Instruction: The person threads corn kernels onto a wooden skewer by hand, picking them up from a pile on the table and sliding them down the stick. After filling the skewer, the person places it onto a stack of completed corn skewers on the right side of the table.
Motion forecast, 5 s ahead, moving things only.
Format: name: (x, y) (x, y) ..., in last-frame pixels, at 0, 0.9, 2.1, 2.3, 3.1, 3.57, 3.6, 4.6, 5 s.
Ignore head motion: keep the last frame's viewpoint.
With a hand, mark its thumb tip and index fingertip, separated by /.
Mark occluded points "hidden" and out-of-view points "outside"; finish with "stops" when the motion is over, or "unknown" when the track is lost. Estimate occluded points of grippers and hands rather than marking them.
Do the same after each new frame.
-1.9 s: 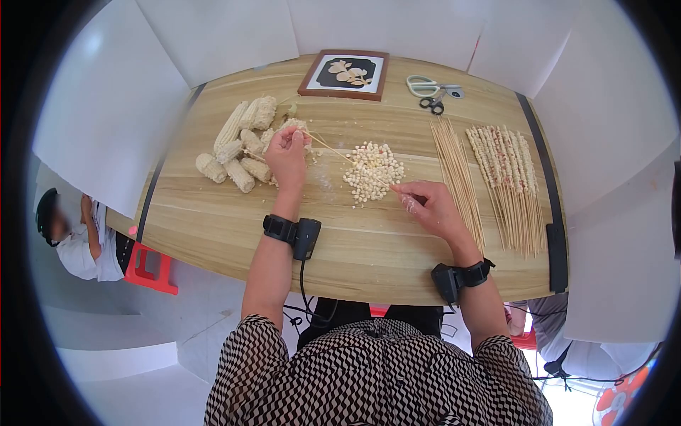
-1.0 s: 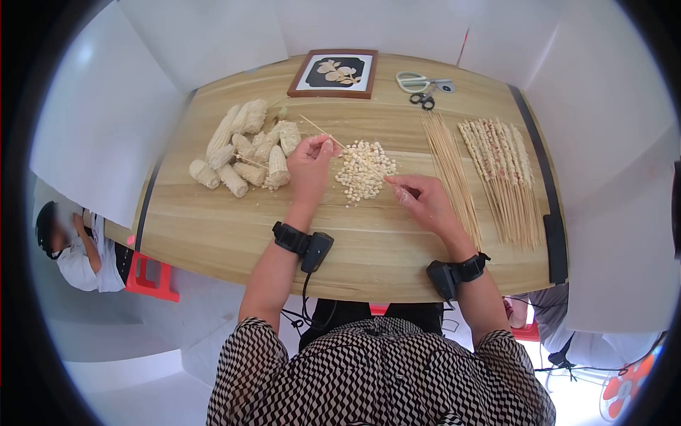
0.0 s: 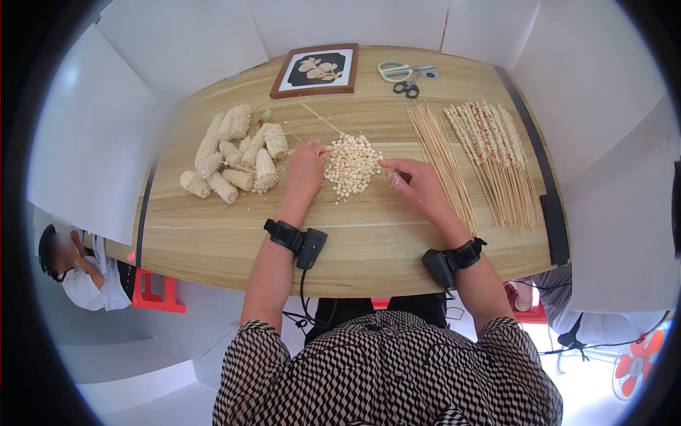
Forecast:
wooden skewer with corn kernels: (344, 134) (323, 156) (327, 156) (329, 148) (345, 133) (344, 134) (344, 133) (342, 131) (322, 155)
pale corn kernel: hidden (274, 132) (284, 134) (308, 136) hidden hidden hidden hidden hidden
pale corn kernel: hidden hidden hidden hidden hidden hidden hidden (288, 136) (273, 130)
left hand: (323, 155)/(320, 150) (274, 136)/(271, 132) (282, 138)/(283, 133) (304, 139)/(306, 134) (318, 152)/(320, 145) (318, 151)/(318, 144) (317, 149)/(317, 143) (287, 139)/(284, 133) (273, 137)/(271, 131)
right hand: (390, 176)/(383, 163) (382, 188)/(372, 177) (384, 189)/(374, 177) (384, 187)/(375, 175) (390, 175)/(383, 161) (390, 176)/(383, 162) (390, 176)/(383, 162) (390, 175)/(383, 161) (382, 186)/(372, 175)

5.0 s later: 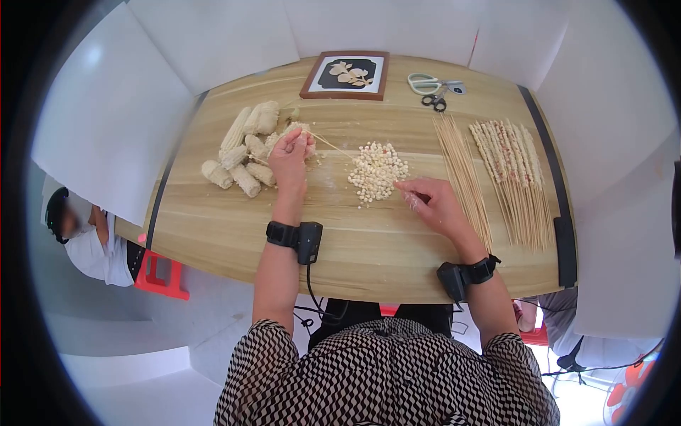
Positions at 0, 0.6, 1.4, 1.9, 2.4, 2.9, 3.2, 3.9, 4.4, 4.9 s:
wooden skewer with corn kernels: (352, 159) (351, 162) (353, 160) (366, 152) (382, 138) (384, 135) (384, 135) (354, 159) stops
pale corn kernel: (303, 129) (300, 132) (309, 133) (357, 146) hidden hidden hidden hidden hidden hidden
left hand: (302, 136)/(301, 129) (302, 137)/(298, 129) (308, 139)/(306, 130) (354, 152)/(356, 143) (348, 151)/(351, 142) (359, 161)/(361, 155) (359, 161)/(357, 155) (307, 137)/(306, 129) (302, 136)/(300, 129) (307, 139)/(306, 132)
right hand: (408, 196)/(399, 184) (406, 198)/(397, 186) (407, 199)/(399, 186) (410, 193)/(403, 181) (418, 184)/(412, 170) (421, 183)/(416, 168) (421, 183)/(416, 169) (409, 196)/(400, 184) stops

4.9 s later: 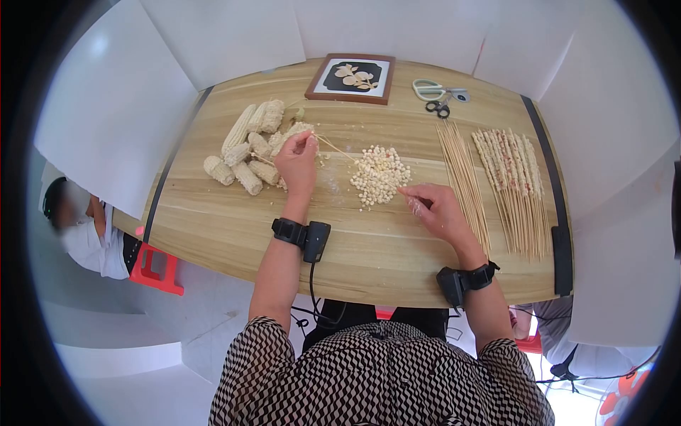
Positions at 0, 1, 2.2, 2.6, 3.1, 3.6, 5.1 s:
wooden skewer with corn kernels: (358, 163) (379, 143) (385, 140) (384, 140) (375, 143) (352, 162) (370, 152)
pale corn kernel: hidden hidden hidden (351, 151) (331, 138) (306, 131) (362, 148)
left hand: (311, 139)/(310, 133) (349, 149)/(348, 141) (359, 165)/(359, 159) (351, 151)/(350, 149) (326, 141)/(330, 136) (306, 136)/(305, 130) (358, 154)/(359, 146)
right hand: (411, 202)/(403, 190) (418, 191)/(412, 177) (421, 190)/(416, 175) (422, 189)/(417, 174) (417, 192)/(412, 177) (408, 203)/(399, 190) (415, 196)/(408, 183)

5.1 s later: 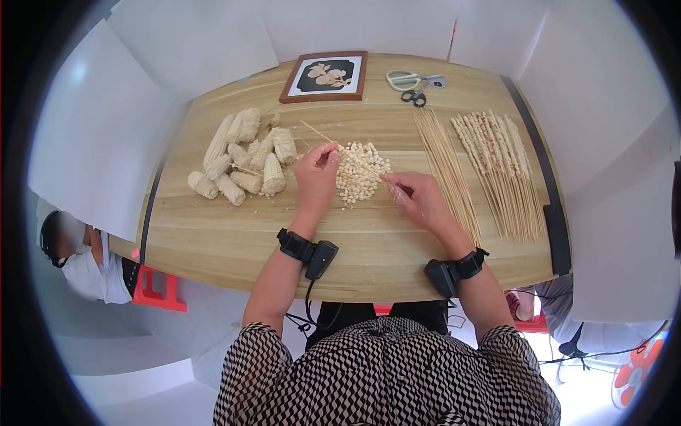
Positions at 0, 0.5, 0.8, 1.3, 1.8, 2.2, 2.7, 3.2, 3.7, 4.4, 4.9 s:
wooden skewer with corn kernels: (344, 150) (372, 124) (381, 125) (382, 125) (381, 128) (384, 128) (375, 129) (362, 136) (354, 137) (321, 168) (320, 168)
pale corn kernel: hidden hidden hidden hidden hidden hidden hidden hidden (324, 165) (273, 145) (273, 146)
left hand: (334, 154)/(334, 145) (323, 155)/(324, 145) (377, 189)/(371, 156) (379, 195)/(373, 159) (376, 193)/(385, 165) (360, 169)/(361, 141) (332, 168)/(332, 156) (329, 191)/(329, 183) (322, 167)/(323, 163) (272, 150)/(272, 142) (272, 150)/(270, 144)
right hand: (394, 190)/(385, 177) (408, 174)/(404, 161) (413, 172)/(409, 158) (412, 170)/(407, 156) (411, 170)/(406, 157) (412, 172)/(407, 160) (408, 172)/(404, 158) (402, 180)/(396, 167) (398, 182)/(391, 168) (386, 200)/(375, 190) (385, 202)/(373, 190)

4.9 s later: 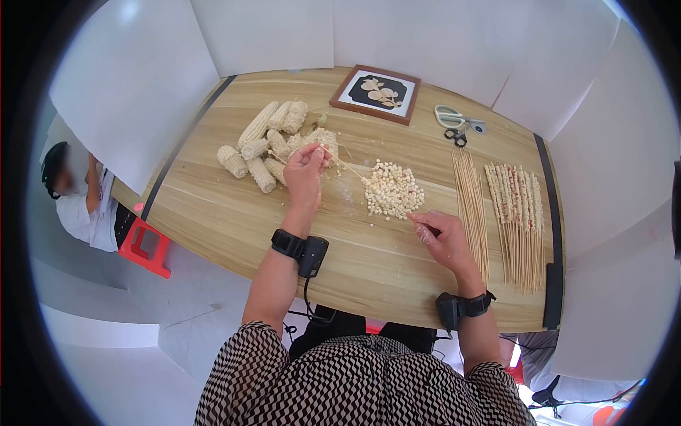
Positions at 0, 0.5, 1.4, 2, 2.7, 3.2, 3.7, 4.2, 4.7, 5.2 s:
wooden skewer with corn kernels: (366, 181) (365, 181) (367, 181) (375, 173) (394, 163) (392, 161) (365, 182) stops
pale corn kernel: (321, 146) (320, 146) (324, 148) (366, 165) hidden hidden hidden hidden hidden hidden
pale corn kernel: hidden hidden hidden hidden hidden (365, 175) (320, 146) stops
left hand: (320, 150)/(319, 143) (319, 149)/(317, 143) (322, 150)/(321, 145) (361, 169)/(363, 163) (365, 195)/(366, 190) (362, 176)/(363, 172) (318, 150)/(318, 143) stops
right hand: (418, 228)/(410, 215) (419, 228)/(411, 215) (417, 229)/(410, 216) (417, 222)/(412, 209) (427, 215)/(423, 201) (427, 216)/(423, 202) (415, 227)/(408, 215) stops

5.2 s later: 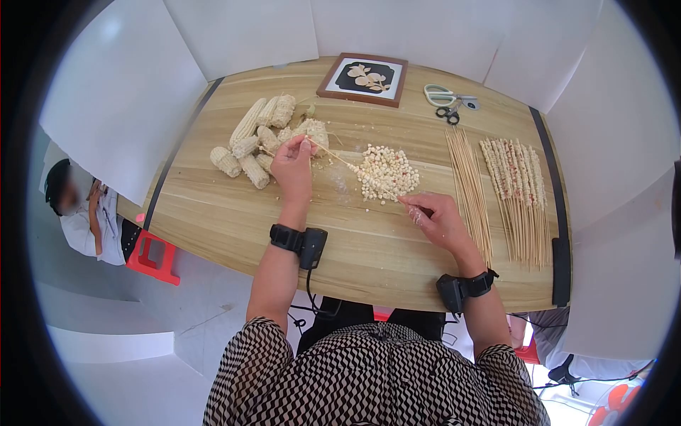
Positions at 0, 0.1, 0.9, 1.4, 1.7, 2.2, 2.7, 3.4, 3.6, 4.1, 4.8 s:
wooden skewer with corn kernels: (353, 168) (354, 169) (368, 164) (373, 154) (383, 150) (382, 151) (382, 151) (370, 153) (361, 165) (355, 168) (355, 167)
pale corn kernel: (306, 136) (307, 136) (349, 148) hidden hidden hidden hidden hidden hidden hidden hidden
pale corn kernel: hidden hidden hidden hidden hidden hidden hidden (333, 143) (316, 137) (307, 135) (307, 136)
left hand: (306, 141)/(305, 135) (306, 141)/(305, 135) (346, 152)/(347, 145) (352, 153)/(352, 148) (356, 178)/(357, 171) (359, 180)/(359, 175) (358, 181)/(357, 175) (330, 147)/(332, 142) (314, 141)/(317, 135) (306, 140)/(308, 134) (306, 140)/(308, 133)
right hand: (411, 210)/(402, 198) (411, 210)/(402, 198) (414, 207)/(407, 194) (417, 202)/(411, 190) (421, 197)/(417, 184) (421, 197)/(415, 185) (421, 198)/(416, 186) (417, 201)/(411, 187) (412, 206)/(404, 194) stops

